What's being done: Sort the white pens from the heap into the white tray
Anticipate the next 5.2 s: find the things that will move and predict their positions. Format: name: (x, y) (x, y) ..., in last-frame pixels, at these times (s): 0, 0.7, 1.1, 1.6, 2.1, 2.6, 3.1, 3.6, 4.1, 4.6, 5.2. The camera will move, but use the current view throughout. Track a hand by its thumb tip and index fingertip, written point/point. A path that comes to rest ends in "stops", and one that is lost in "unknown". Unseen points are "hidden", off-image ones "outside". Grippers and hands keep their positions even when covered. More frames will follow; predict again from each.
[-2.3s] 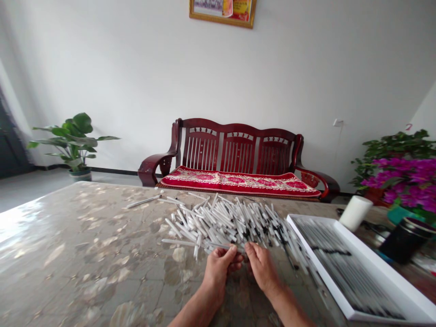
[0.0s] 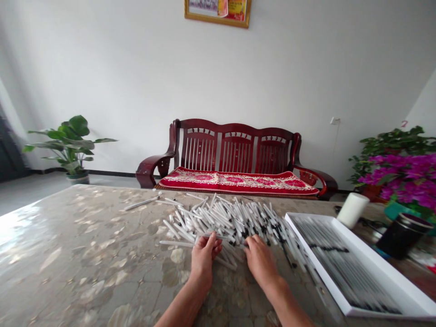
white translucent pen: (215, 239) (223, 240) (226, 241) (241, 238) (369, 254) (366, 268) hidden hidden hidden hidden hidden
left hand: (219, 232)/(215, 237) (225, 237)/(221, 239) (229, 240)/(225, 240) (234, 255)/(233, 245) (225, 249)/(225, 239) (202, 236)/(202, 232) (206, 236)/(203, 234) (216, 251)/(221, 242) (228, 244)/(224, 246) (219, 238)/(219, 246) (216, 236)/(215, 242)
right hand: (249, 248)/(244, 247) (244, 245)/(236, 243) (240, 247)/(239, 248) (254, 227)/(252, 228) (351, 239)/(359, 249) (359, 255)/(361, 262) (288, 240)/(281, 237) (242, 255)/(240, 256) (235, 255)/(237, 255) (247, 223)/(247, 226) (250, 227)/(248, 230)

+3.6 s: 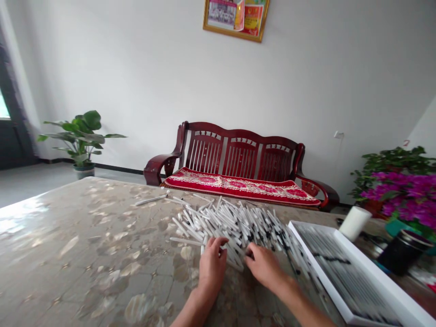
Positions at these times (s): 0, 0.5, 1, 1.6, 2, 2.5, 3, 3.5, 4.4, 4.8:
white translucent pen barrel: hidden hidden hidden (220, 249) (215, 248) (214, 246) (218, 249) (229, 248) (223, 245) (228, 245)
left hand: (223, 251)/(229, 243) (237, 245)/(232, 247) (228, 239)/(227, 246) (225, 236)/(224, 242) (217, 236)/(217, 240) (214, 237)/(215, 240) (224, 233)/(221, 241) (234, 241)/(230, 248) stops
right hand: (248, 257)/(246, 258) (243, 256)/(245, 256) (253, 227)/(252, 230) (255, 231)/(253, 234) (264, 254)/(265, 259) (261, 261)/(263, 264) (259, 262)/(262, 265) (257, 244)/(257, 249) (276, 248)/(268, 244) (276, 247)/(270, 244)

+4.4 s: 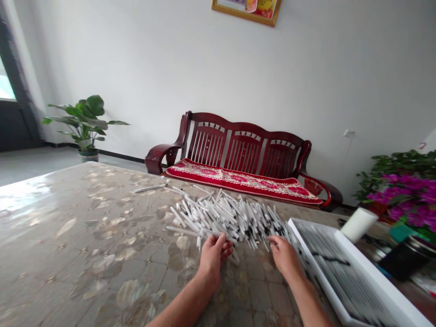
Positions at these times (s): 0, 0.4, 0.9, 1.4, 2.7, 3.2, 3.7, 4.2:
white translucent pen barrel: (219, 238) (224, 238) (224, 238) (226, 239) (226, 239) (227, 240) (228, 240) (231, 240)
left hand: (228, 231)/(223, 239) (230, 232)/(224, 240) (230, 233)/(226, 239) (236, 237)/(231, 240) (234, 237)/(230, 239) (236, 237)/(231, 239) (237, 237)/(230, 240) (239, 240)/(232, 242)
right hand: (273, 244)/(265, 239) (273, 243)/(267, 239) (262, 238)/(259, 239) (246, 242)/(247, 242) (249, 239)/(250, 240) (248, 240)/(248, 241) (244, 244)/(242, 242) (245, 243)/(244, 252)

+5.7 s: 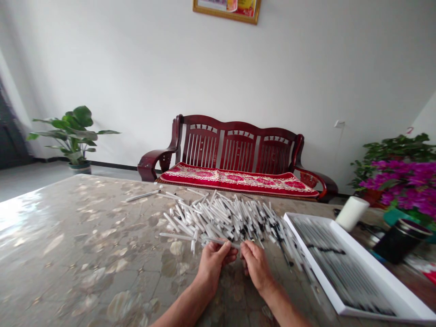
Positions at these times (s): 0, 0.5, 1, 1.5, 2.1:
white translucent pen barrel: (227, 243) (231, 245) (233, 246) (219, 236) (226, 238)
left hand: (233, 241)/(229, 245) (235, 238)/(239, 258) (235, 239)/(232, 243) (227, 235)/(222, 236) (227, 235)/(222, 236)
right hand: (240, 241)/(241, 257) (248, 242)/(253, 260) (273, 234)/(268, 232) (271, 238)/(266, 236) (248, 245)/(239, 241)

